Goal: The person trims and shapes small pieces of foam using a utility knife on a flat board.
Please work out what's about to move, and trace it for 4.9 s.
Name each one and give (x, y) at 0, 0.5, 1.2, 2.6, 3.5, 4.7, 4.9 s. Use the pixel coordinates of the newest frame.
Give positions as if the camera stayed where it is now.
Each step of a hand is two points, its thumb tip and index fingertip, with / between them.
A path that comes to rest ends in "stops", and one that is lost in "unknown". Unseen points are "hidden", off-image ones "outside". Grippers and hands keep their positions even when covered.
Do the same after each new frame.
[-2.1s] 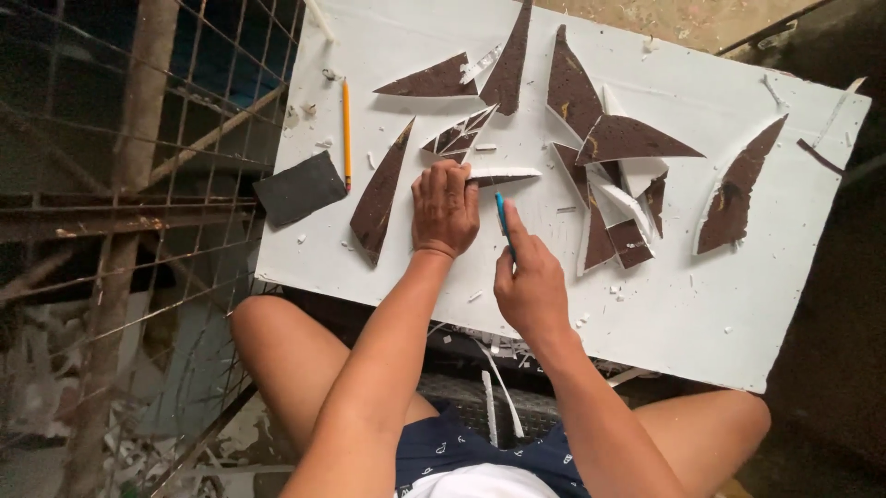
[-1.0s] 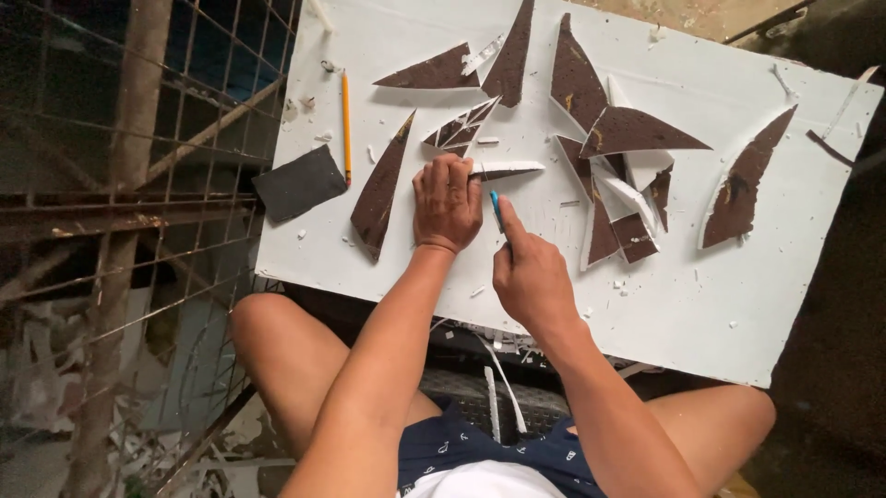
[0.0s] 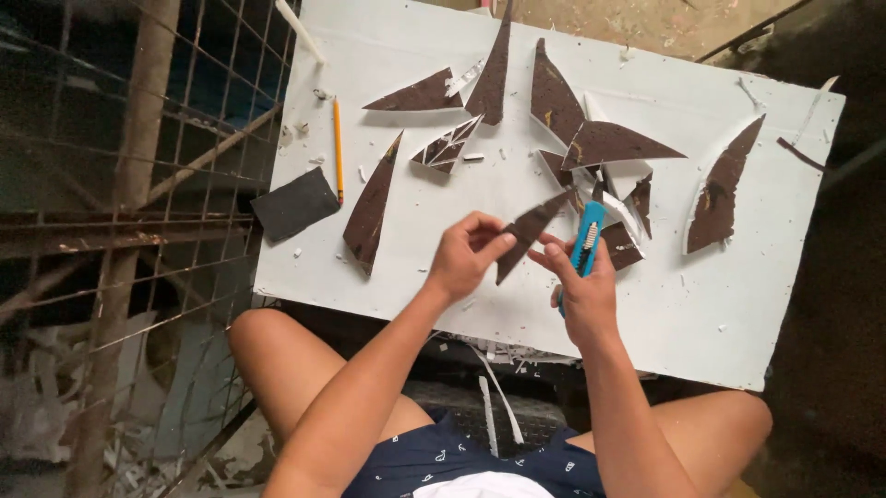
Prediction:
blue utility knife: (587, 239) (626, 252) (570, 334) (504, 224) (496, 212) (512, 236) (507, 229)
brown triangular foam piece: (526, 231) (571, 255) (526, 257) (496, 190) stops
left hand: (514, 237)/(506, 226) (529, 287)/(530, 280) (518, 266)/(520, 254) (496, 202)/(487, 191) stops
right hand: (553, 246)/(569, 247) (576, 267)/(600, 265) (587, 317)/(558, 332) (512, 262)/(510, 208) (509, 250)/(506, 203) (517, 248)/(512, 214) (511, 242)/(506, 208)

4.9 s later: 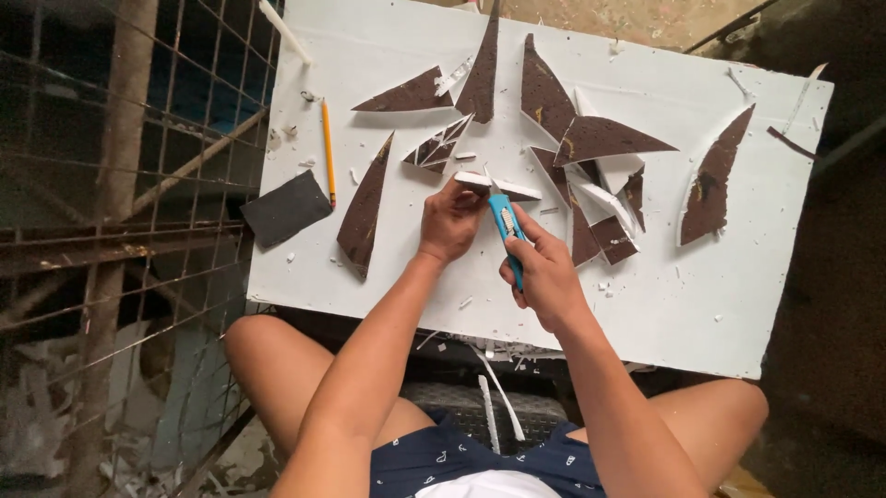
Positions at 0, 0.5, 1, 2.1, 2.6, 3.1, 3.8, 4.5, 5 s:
blue utility knife: (507, 228) (569, 255) (544, 319) (504, 207) (505, 210) (524, 228) (515, 223) (533, 256) (558, 304)
brown triangular foam piece: (494, 187) (481, 177) (479, 176) (482, 181) (480, 181) (479, 180) (479, 182) (499, 199) (479, 200)
left hand: (491, 198)/(485, 192) (482, 189)/(470, 176) (491, 197)/(483, 183) (489, 194)/(484, 189) (487, 195)/(479, 189) (487, 193)/(480, 189) (490, 195)/(483, 189) (500, 216)/(496, 206) (474, 214)/(472, 191)
right hand: (511, 240)/(505, 207) (568, 301)/(576, 249) (549, 360)/(547, 306) (518, 249)/(512, 202) (521, 257)/(514, 208) (534, 249)/(529, 210) (524, 238)/(517, 203) (527, 307)/(542, 252) (559, 333)/(557, 306)

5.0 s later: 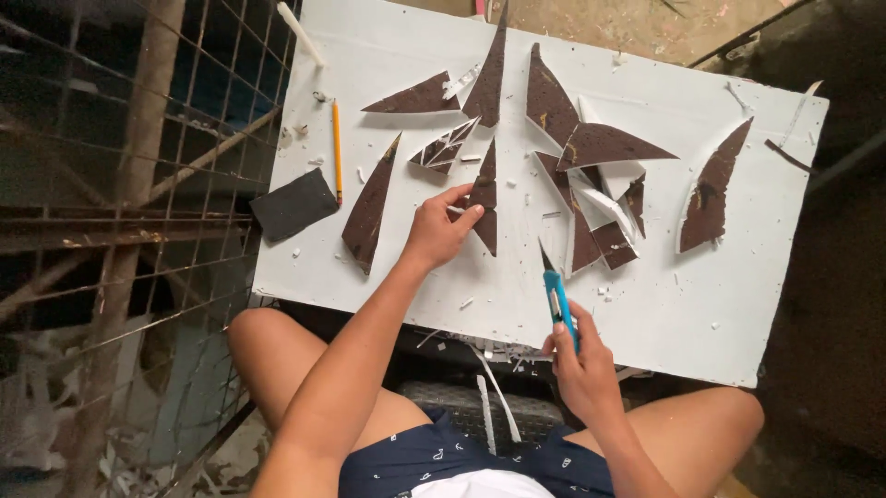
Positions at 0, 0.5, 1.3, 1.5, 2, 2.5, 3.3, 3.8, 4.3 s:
blue utility knife: (558, 302) (534, 225) (494, 192) (494, 192) (493, 190) (499, 208) (512, 259) (530, 286) (500, 198)
right hand: (558, 329)/(557, 304) (529, 245)/(533, 228) (503, 225)/(499, 184) (502, 224)/(498, 183) (501, 224)/(499, 183) (509, 243)/(505, 204) (523, 292)/(517, 249) (539, 321)/(536, 277) (506, 225)/(504, 187)

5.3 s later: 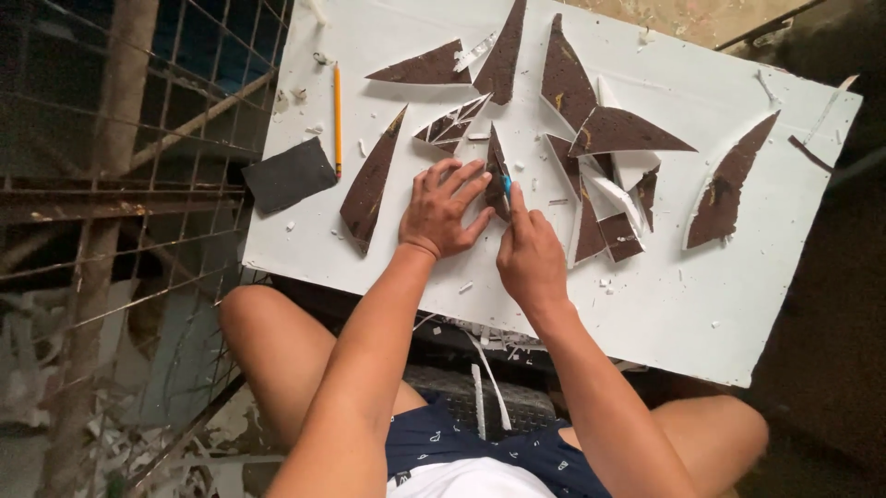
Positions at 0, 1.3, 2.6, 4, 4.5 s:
blue utility knife: (507, 190) (518, 180) (508, 175) (518, 202) (522, 215)
right hand: (512, 227)/(511, 184) (516, 196)/(520, 160) (511, 198)/(514, 164) (522, 220)/(524, 185) (528, 235)/(528, 201)

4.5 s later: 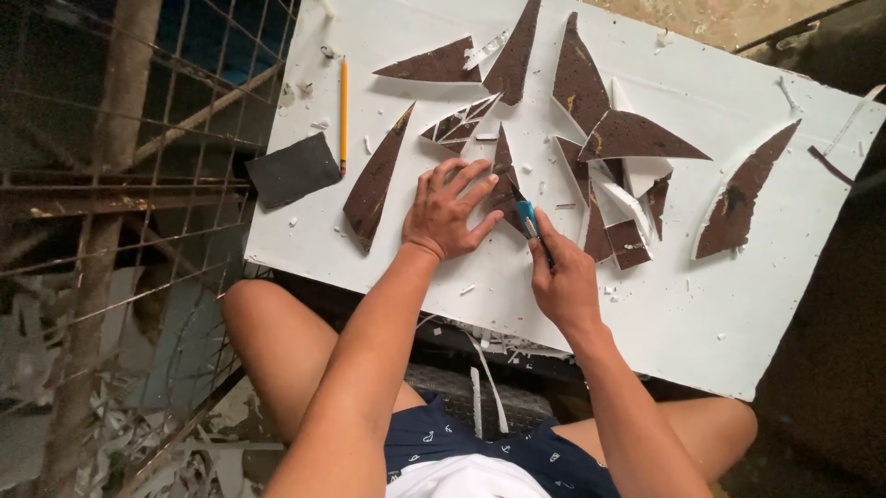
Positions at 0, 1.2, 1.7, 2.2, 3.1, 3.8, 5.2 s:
blue utility knife: (529, 221) (542, 269) (540, 201) (527, 189) (534, 243) (506, 193) (508, 196)
right hand: (534, 242)/(535, 207) (543, 287)/(541, 252) (541, 224)/(543, 190) (528, 204)/(530, 169) (538, 261)/(536, 226) (508, 227)/(512, 185) (506, 231)/(513, 190)

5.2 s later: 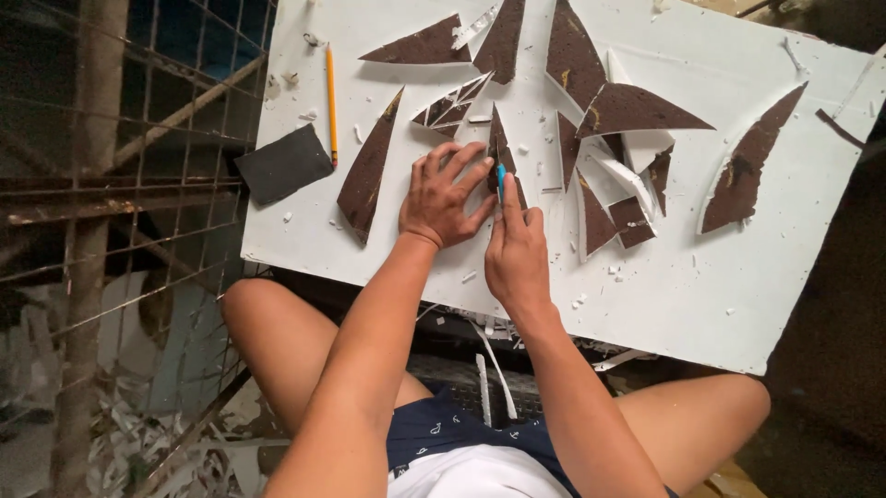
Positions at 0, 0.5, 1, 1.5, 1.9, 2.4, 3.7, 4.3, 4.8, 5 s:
blue utility knife: (501, 181) (508, 212) (530, 277) (525, 200) (529, 218) (549, 208) (539, 183) (522, 171) (526, 174) (514, 175)
right hand: (501, 217)/(507, 175) (510, 252)/(516, 209) (530, 304)/(535, 262) (535, 217)/(533, 185) (537, 236)/(534, 205) (562, 224)/(560, 191) (538, 197)/(550, 163) (520, 189)/(530, 157) (523, 192)/(534, 158) (513, 191)/(522, 155)

